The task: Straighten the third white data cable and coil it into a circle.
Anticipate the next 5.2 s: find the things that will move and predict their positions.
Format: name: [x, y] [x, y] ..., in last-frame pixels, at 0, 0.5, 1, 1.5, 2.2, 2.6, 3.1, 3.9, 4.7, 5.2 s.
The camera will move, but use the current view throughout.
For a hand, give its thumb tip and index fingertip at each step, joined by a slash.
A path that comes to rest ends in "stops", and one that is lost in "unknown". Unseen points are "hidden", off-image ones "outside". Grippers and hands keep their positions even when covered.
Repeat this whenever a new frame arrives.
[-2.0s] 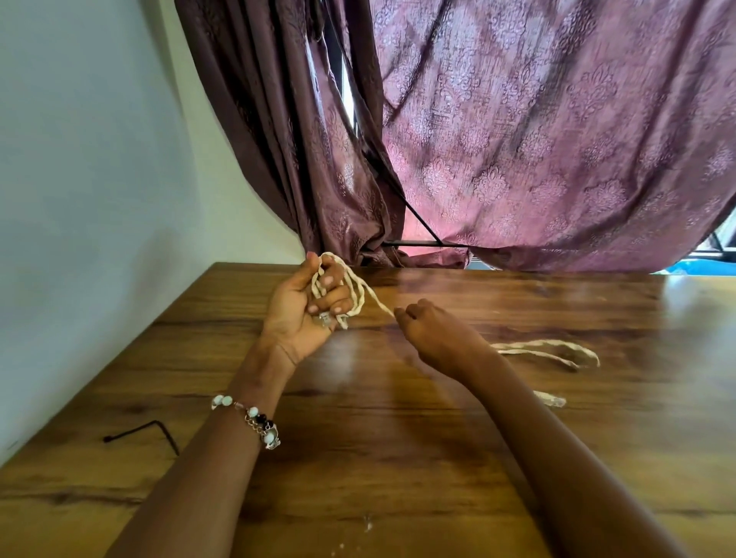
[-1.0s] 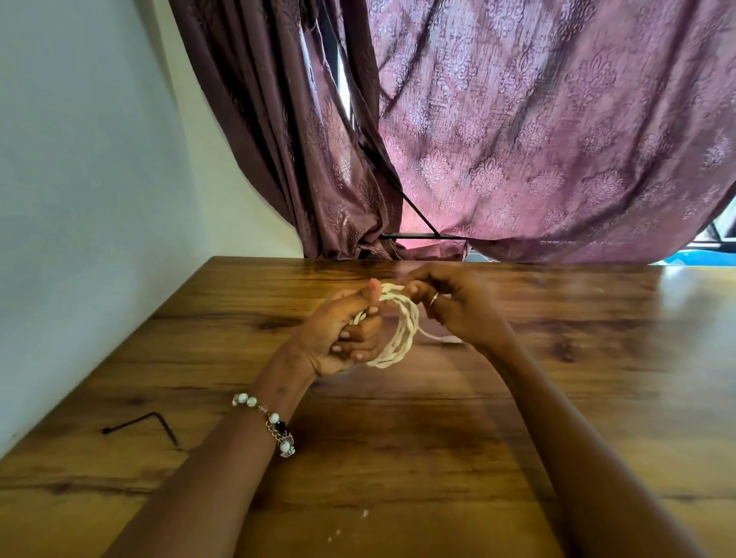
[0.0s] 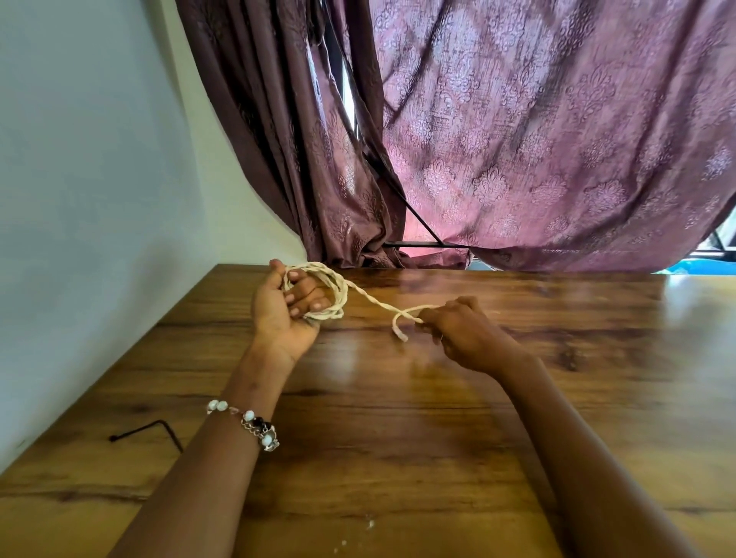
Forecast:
white data cable: [328, 293] [371, 338] [398, 329] [340, 294] [356, 294] [383, 318] [370, 331] [380, 338] [384, 355] [396, 335]
left hand: [281, 255]/[293, 276] [394, 317]/[399, 327] [370, 280]/[374, 307] [294, 256]/[309, 276] [313, 259]/[342, 275] [366, 269]/[363, 304] [344, 264]/[362, 308] [328, 277]/[382, 308] [335, 269]/[381, 323] [381, 304]/[395, 309]
right hand: [436, 328]/[410, 322] [371, 329]/[382, 309] [420, 311]/[415, 296] [394, 334]/[381, 327] [345, 332]/[360, 331] [401, 278]/[405, 275] [384, 320]/[368, 317] [413, 286]/[399, 320] [393, 321]/[379, 305] [403, 300]/[401, 292]

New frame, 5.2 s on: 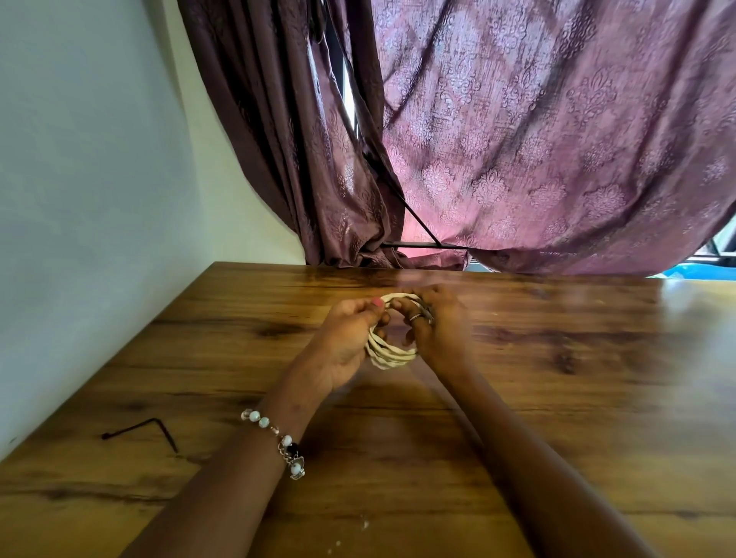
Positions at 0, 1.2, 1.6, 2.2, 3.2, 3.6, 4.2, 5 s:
white data cable: [393, 335] [395, 331] [391, 331] [362, 321] [393, 331] [398, 317] [390, 342] [307, 365]
left hand: [379, 304]/[393, 309] [380, 296]/[394, 291] [371, 306]/[383, 308] [345, 320]/[363, 324] [379, 295]/[393, 301] [374, 274]/[404, 293] [376, 293]/[384, 313] [209, 338]/[215, 338]
right hand: [401, 301]/[399, 292] [405, 295]/[395, 281] [401, 294]/[394, 283] [375, 326]/[377, 311] [395, 310]/[399, 278] [418, 280]/[406, 284] [398, 300]/[381, 311] [325, 311]/[325, 333]

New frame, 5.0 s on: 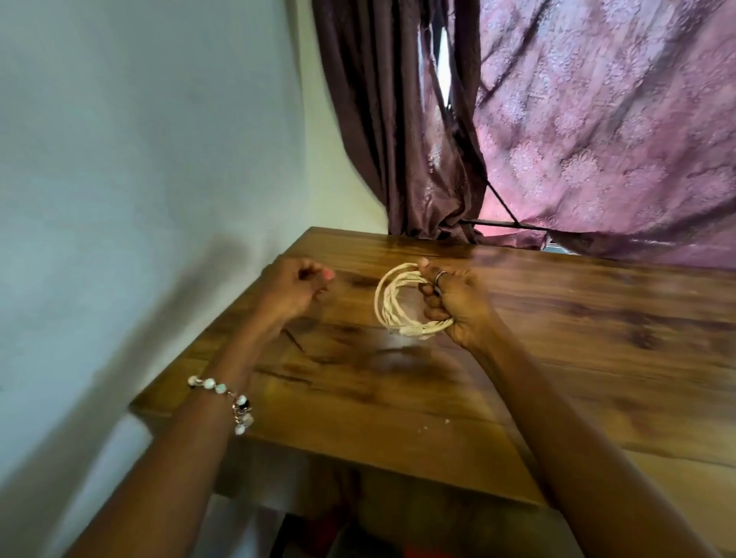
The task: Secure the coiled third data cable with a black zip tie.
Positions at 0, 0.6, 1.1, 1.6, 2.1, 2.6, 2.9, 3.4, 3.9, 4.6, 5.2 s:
white data cable: [403, 304] [387, 319] [450, 293] [459, 298] [462, 296] [464, 298] [464, 297] [462, 300] [463, 296] [465, 291] [457, 281]
black zip tie: [290, 337] [297, 330] [392, 254] [454, 256] [465, 251] [471, 252] [472, 252] [471, 260] [482, 259] [481, 257] [469, 256]
left hand: [333, 272]/[336, 273] [293, 328]/[287, 329] [392, 263]/[389, 268] [446, 259]/[446, 264] [454, 260]/[457, 261] [449, 264]/[453, 271] [448, 271]/[450, 264] [455, 266]/[454, 270] [472, 285]/[468, 254] [453, 251]/[469, 259] [450, 252]/[462, 255]
right hand: [420, 262]/[421, 279] [401, 273]/[396, 285] [460, 253]/[450, 250] [459, 259]/[452, 257] [464, 254]/[461, 256] [469, 254]/[467, 258] [473, 255]/[467, 258] [463, 265]/[456, 259] [470, 262]/[465, 258] [470, 259]/[467, 254] [472, 259]/[467, 250]

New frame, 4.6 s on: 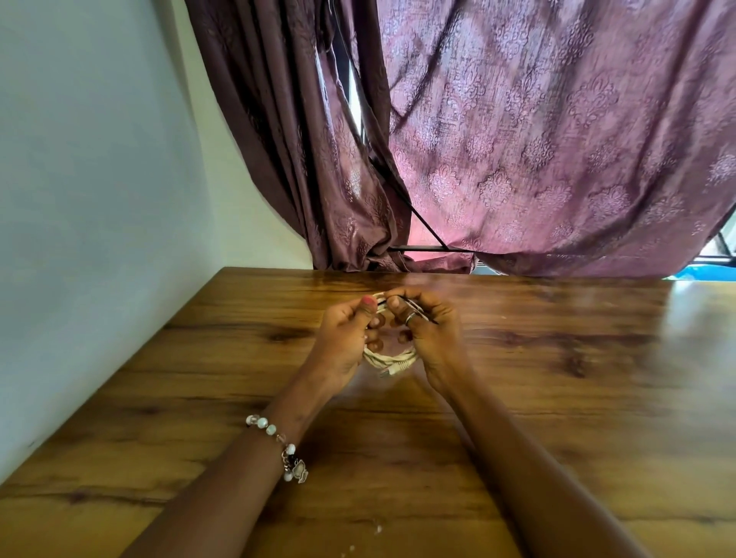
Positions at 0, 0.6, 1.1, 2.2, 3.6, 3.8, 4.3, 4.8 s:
white data cable: [391, 341] [382, 330] [378, 329] [375, 343] [375, 343] [376, 343] [387, 321] [389, 333]
black zip tie: [405, 300] [392, 300] [401, 304] [394, 315] [400, 331] [401, 330] [395, 333] [376, 326]
left hand: [374, 295]/[391, 305] [371, 297]/[384, 299] [380, 311]/[378, 301] [384, 328]/[380, 319] [363, 293]/[379, 308] [363, 297]/[378, 309] [364, 289]/[379, 299] [366, 290]/[376, 283]
right hand: [393, 303]/[390, 297] [396, 302]/[389, 293] [386, 309]/[385, 303] [387, 320]/[385, 317] [381, 324]/[388, 324] [381, 322]/[388, 323] [384, 308]/[383, 308] [368, 321]/[369, 319]

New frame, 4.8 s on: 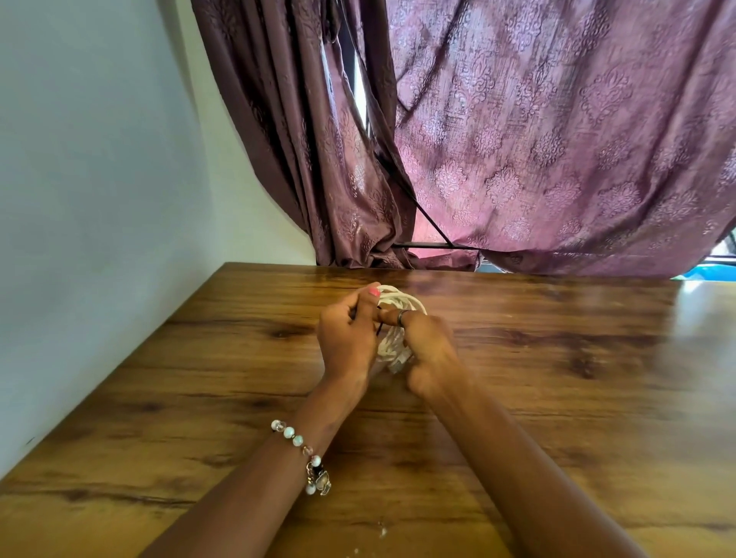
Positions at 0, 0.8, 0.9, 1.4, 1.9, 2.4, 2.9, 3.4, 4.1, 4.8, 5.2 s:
white data cable: [394, 331] [378, 337] [379, 338] [387, 346] [400, 348] [398, 346] [399, 347] [397, 348] [405, 354] [402, 355] [401, 359]
black zip tie: [381, 324] [378, 309] [379, 315] [381, 314] [401, 304] [397, 311] [396, 311] [395, 312] [400, 318] [402, 316] [408, 320]
left hand: [371, 287]/[381, 281] [367, 286]/[367, 281] [368, 287]/[368, 282] [380, 296]/[385, 291] [395, 298]/[382, 288] [395, 300]/[383, 281] [390, 302]/[390, 293] [390, 300]/[390, 291] [397, 309]/[397, 295] [399, 313]/[399, 302] [403, 316]/[411, 310]
right hand: [372, 319]/[373, 316] [388, 320]/[381, 303] [386, 324]/[375, 310] [385, 315]/[383, 299] [406, 301]/[409, 287] [401, 303]/[400, 291] [397, 302]/[397, 292] [398, 301]/[398, 295] [403, 313]/[400, 303] stops

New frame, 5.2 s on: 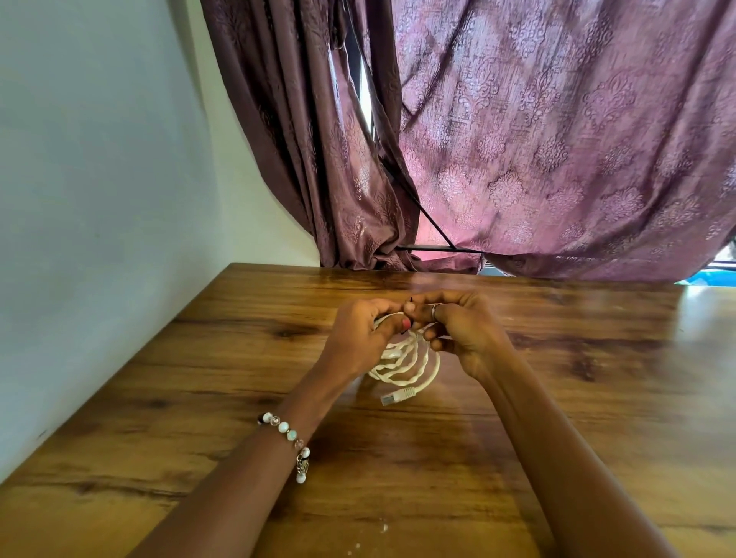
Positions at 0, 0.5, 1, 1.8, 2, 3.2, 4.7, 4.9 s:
white data cable: [404, 359] [406, 362] [401, 364] [403, 358] [395, 355] [390, 348] [397, 352] [397, 352]
black zip tie: [411, 321] [412, 319] [411, 321] [403, 317] [392, 306] [386, 307] [393, 306] [393, 305]
left hand: [406, 317]/[414, 311] [406, 311]/[410, 304] [405, 317]/[411, 299] [397, 309]/[402, 303] [384, 302]/[386, 295] [373, 292]/[377, 286] [387, 294]/[393, 283] [386, 294]/[392, 284]
right hand: [407, 310]/[407, 305] [418, 311]/[413, 310] [422, 315]/[412, 311] [411, 301]/[408, 303] [394, 317]/[396, 314] [390, 307]/[399, 294] [393, 306]/[391, 301] [398, 304]/[393, 301]

